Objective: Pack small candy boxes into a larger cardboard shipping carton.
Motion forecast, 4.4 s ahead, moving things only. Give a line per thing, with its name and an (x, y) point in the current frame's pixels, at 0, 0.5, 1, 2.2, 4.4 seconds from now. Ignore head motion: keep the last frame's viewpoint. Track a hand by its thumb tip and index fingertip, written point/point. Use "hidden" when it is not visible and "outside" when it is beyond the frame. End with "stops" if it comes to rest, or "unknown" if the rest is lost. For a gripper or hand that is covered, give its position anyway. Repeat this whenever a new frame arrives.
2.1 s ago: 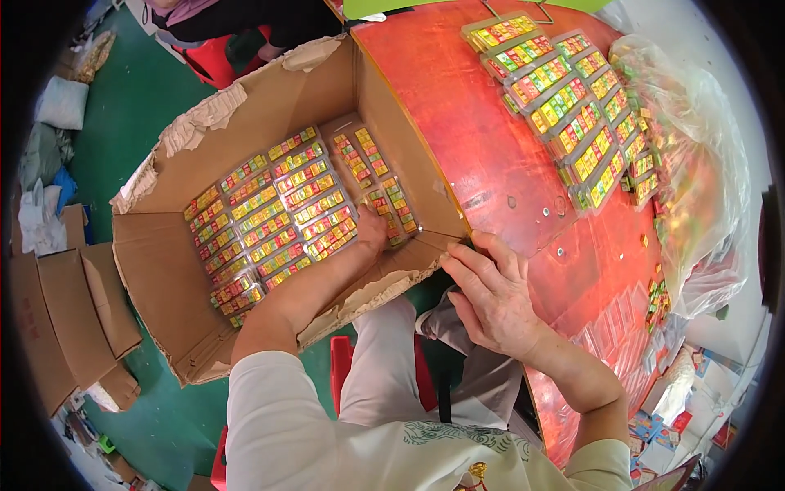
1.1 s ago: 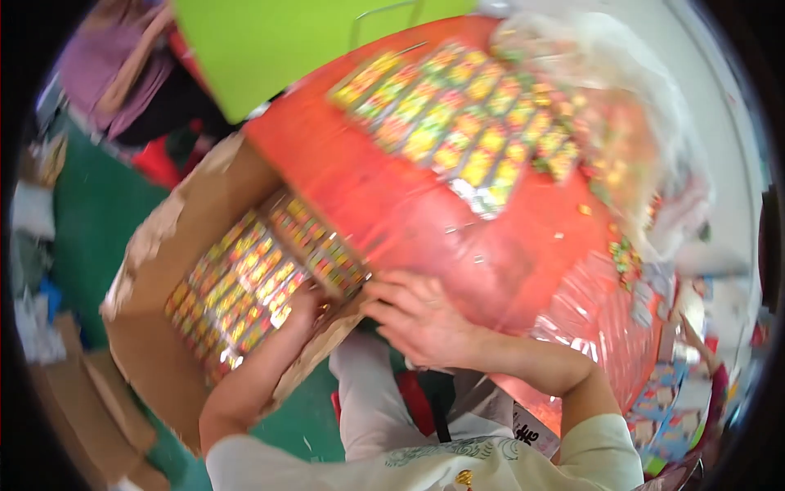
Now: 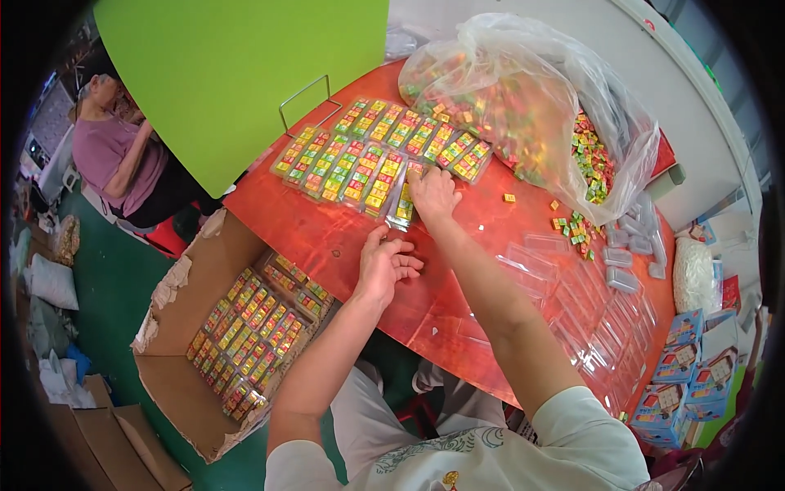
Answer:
clear candy box stack: (406, 200) (405, 248) (376, 318) (282, 271) hidden
left hand: (399, 239)/(386, 227) (360, 297)/(328, 276) (379, 330)/(376, 311) (289, 274)/(288, 269) (287, 258)/(288, 247)
right hand: (414, 172)/(430, 175) (402, 223)/(412, 213) (368, 296)/(374, 274) (306, 260)/(304, 218) (304, 276)/(294, 251)

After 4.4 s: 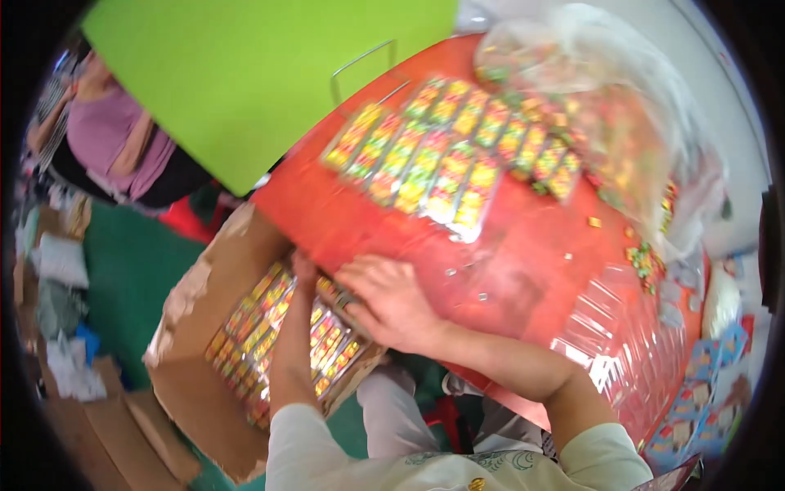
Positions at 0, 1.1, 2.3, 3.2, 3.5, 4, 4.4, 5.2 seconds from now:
clear candy box stack: (476, 196) (480, 220) (319, 290) (349, 268) (349, 267) (334, 280) stops
clear candy box stack: (449, 182) (449, 182) (449, 182) (449, 182) (449, 182) (449, 182) (468, 182) (450, 223)
left hand: (353, 247)/(355, 235) (426, 274)/(403, 243) (333, 285)/(333, 277) (356, 292)/(354, 287) (361, 274)/(357, 269) (329, 271)/(335, 268) (362, 270)/(347, 239) (418, 254)/(388, 231)
right hand: (389, 292)/(380, 262) (494, 190)/(503, 189) (443, 312)/(443, 283) (449, 320)/(440, 290) (451, 318)/(443, 288) (485, 246)/(489, 225) (495, 156)/(503, 162) (470, 196)/(485, 192)

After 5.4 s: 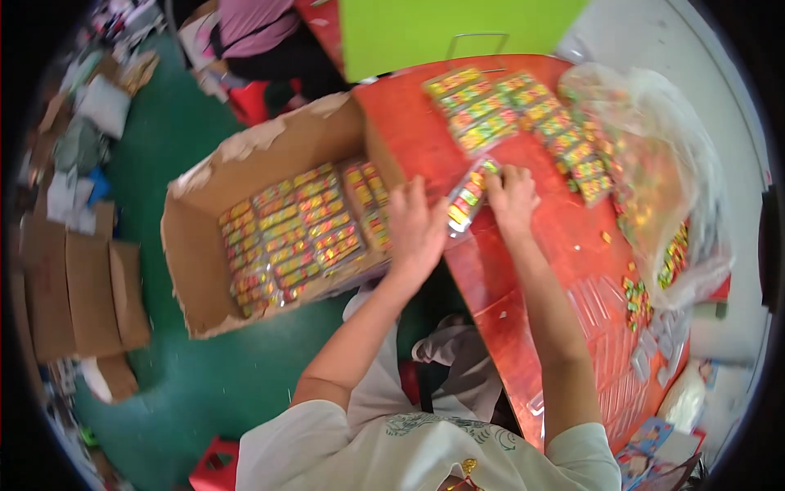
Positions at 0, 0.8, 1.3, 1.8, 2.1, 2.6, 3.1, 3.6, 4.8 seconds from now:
clear candy box stack: (471, 196) (388, 257) (332, 242) (352, 270) (356, 270) (353, 267) hidden hidden (351, 268)
clear candy box stack: (488, 131) (488, 131) (488, 131) (488, 131) (488, 131) (488, 131) (478, 134) (467, 156) (341, 242)
left hand: (441, 204)/(415, 180) (398, 280)/(400, 248) (327, 256)/(333, 239) (345, 285)/(353, 269) (347, 281)/(354, 269) (343, 277)/(344, 267) (387, 167)/(388, 148) (389, 169)/(378, 153) (342, 241)/(344, 229)
right hand: (486, 175)/(497, 175) (433, 249)/(442, 219) (436, 247)/(441, 220) (436, 257)/(440, 225) (437, 256)/(438, 226) (428, 253)/(430, 227) (505, 118)/(514, 128) (486, 138)/(500, 143) (436, 202)/(446, 172)

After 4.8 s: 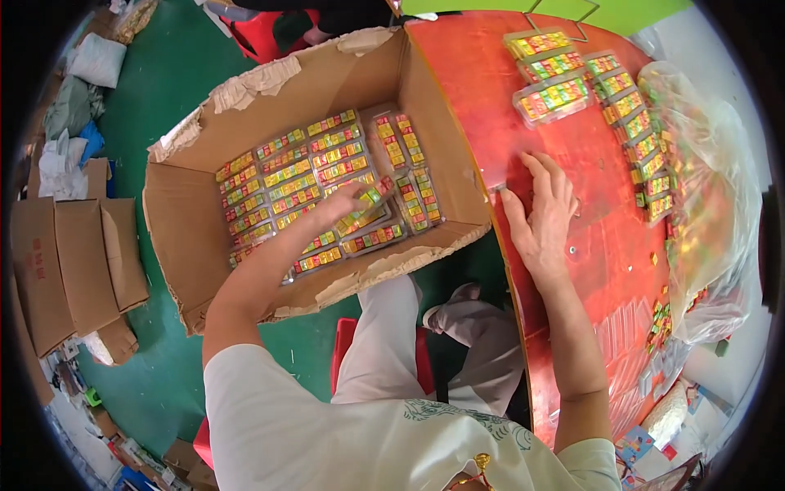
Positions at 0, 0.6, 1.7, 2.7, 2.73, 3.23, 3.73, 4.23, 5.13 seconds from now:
clear candy box stack: (365, 205) (373, 215) (377, 216) (371, 224) stops
clear candy box stack: (553, 98) (553, 98) (553, 98) (547, 108) (545, 111) (488, 190) (503, 258) (434, 324) (340, 198)
left hand: (367, 205)/(369, 188) (372, 221)/(374, 204) (356, 213)/(357, 201) (517, 118)/(501, 86) (518, 125)/(503, 92) (454, 198)/(439, 162) (481, 286)/(475, 242) (444, 329)/(444, 287) (350, 201)/(351, 180)
right hand: (508, 192)/(527, 157) (512, 194)/(525, 157) (511, 193)/(526, 157) (555, 92)/(568, 106) (553, 98)/(565, 111) (517, 162)/(529, 158) (525, 202)/(539, 182) (448, 256)/(443, 238) (476, 209)/(490, 162)

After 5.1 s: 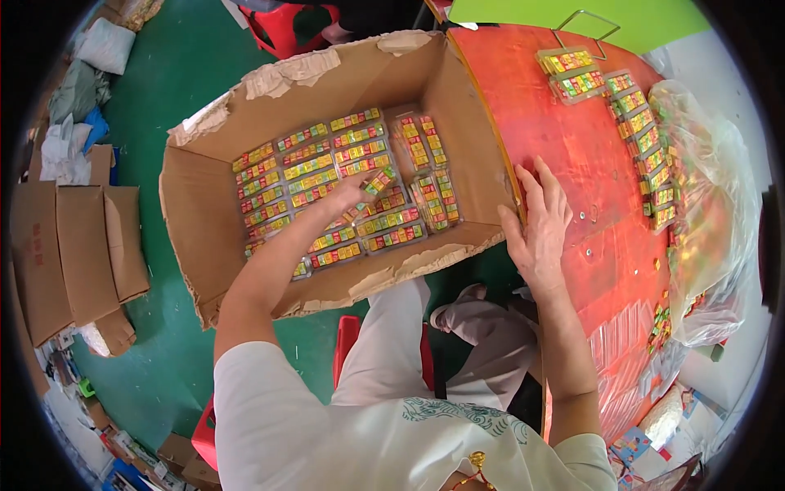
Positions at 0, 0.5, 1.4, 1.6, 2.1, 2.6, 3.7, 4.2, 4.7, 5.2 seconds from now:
clear candy box stack: (367, 193) (389, 200) (390, 202) (390, 203) (389, 209) stops
clear candy box stack: (578, 85) (578, 85) (578, 85) (578, 85) (578, 85) (570, 83) (560, 109) (554, 182) (580, 186) (580, 186)
clear candy box stack: (567, 61) (567, 61) (567, 61) (567, 61) (567, 61) (567, 61) (541, 87) (524, 160) (536, 155) (525, 162)
left hand: (376, 196)/(376, 176) (389, 210)/(396, 189) (395, 206)/(394, 184) (397, 208)/(393, 185) (390, 212)/(387, 190) (491, 87)/(489, 45) (517, 79)/(504, 47) (514, 177)/(476, 139) (508, 178)/(482, 144) (512, 183)/(505, 166)
right hand: (510, 210)/(525, 168) (510, 211)/(524, 166) (508, 215)/(524, 168) (506, 214)/(521, 168) (501, 211)/(515, 176) (596, 61)/(608, 57) (546, 64)/(557, 61) (515, 126)/(525, 98) (537, 130)/(551, 85) (513, 123)/(521, 100)

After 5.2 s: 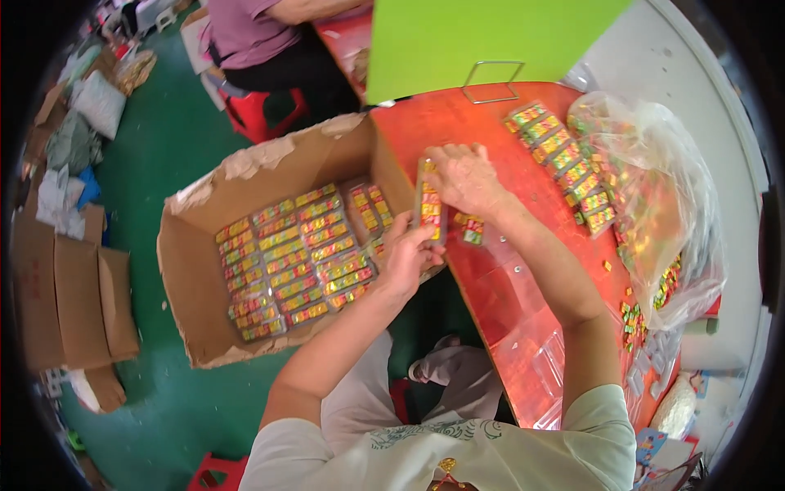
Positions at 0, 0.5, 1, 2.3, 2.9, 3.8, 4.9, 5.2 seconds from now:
clear candy box stack: (472, 215) (472, 215) (472, 215) (472, 215) (472, 215) (434, 345) (387, 250) (397, 252)
clear candy box stack: (430, 205) (356, 206) (336, 232) (342, 253) stops
left hand: (430, 225)/(427, 214) (361, 213)/(368, 199) (337, 239)/(337, 230) (346, 254)/(344, 244) (344, 240)/(339, 221) (446, 339)/(450, 318) (396, 255)/(397, 247) (406, 255)/(400, 252)
right hand: (428, 177)/(434, 157) (354, 165)/(361, 148) (389, 186)/(387, 146) (442, 251)/(429, 214) (501, 151)/(503, 138) (434, 277)/(435, 269) (465, 240)/(470, 213) (459, 241)/(466, 213)

